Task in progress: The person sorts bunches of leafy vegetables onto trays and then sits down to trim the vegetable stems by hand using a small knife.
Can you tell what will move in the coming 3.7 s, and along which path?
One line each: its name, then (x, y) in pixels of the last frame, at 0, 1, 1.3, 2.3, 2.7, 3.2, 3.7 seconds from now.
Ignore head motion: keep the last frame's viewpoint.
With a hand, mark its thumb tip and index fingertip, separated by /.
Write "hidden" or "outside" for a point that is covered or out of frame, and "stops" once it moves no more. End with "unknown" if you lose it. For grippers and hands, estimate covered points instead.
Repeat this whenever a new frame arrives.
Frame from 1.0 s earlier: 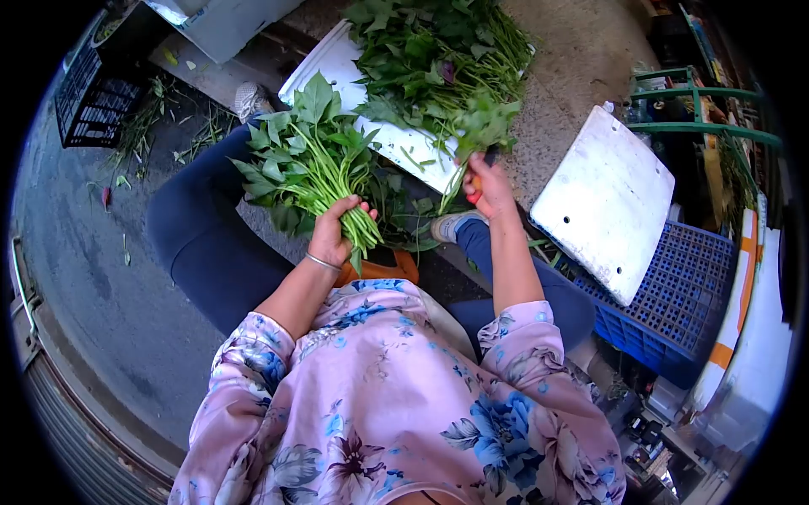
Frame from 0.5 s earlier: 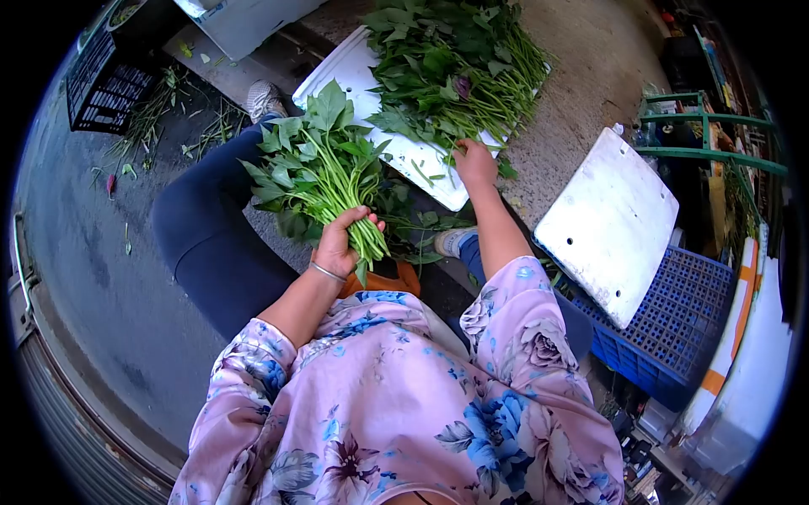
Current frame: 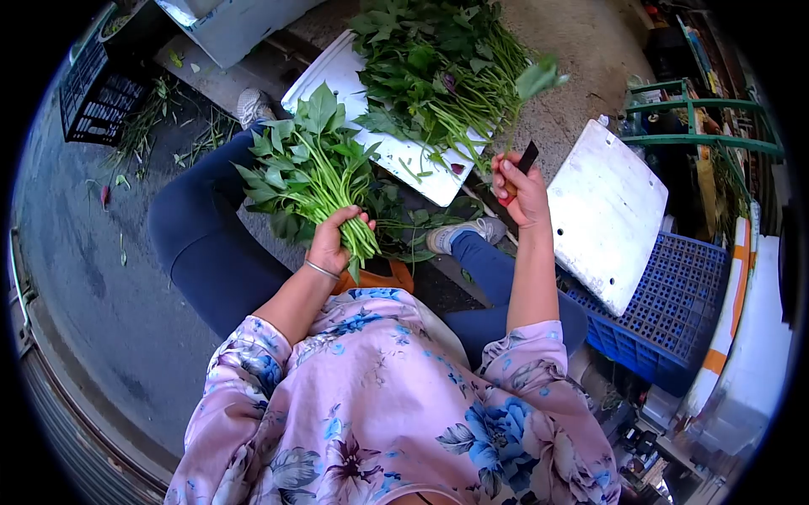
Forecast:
large bunch of leafy greens: (321, 170) (320, 171) (315, 175) (311, 184) (310, 183) (297, 181) (311, 181)
small knife with red handle: (518, 174) (515, 161) (490, 178) (428, 251) (412, 255) (415, 244) (418, 232)
small handful of leafy stems: (458, 133) (435, 122) (434, 88) (330, 155) (339, 142) (312, 134) (337, 154)
right hand: (502, 163)/(497, 160) (493, 155)/(491, 147) (465, 168)/(468, 159) (435, 219)/(412, 231) (411, 225)/(399, 232) (417, 245)/(411, 252) (394, 230)/(393, 222)

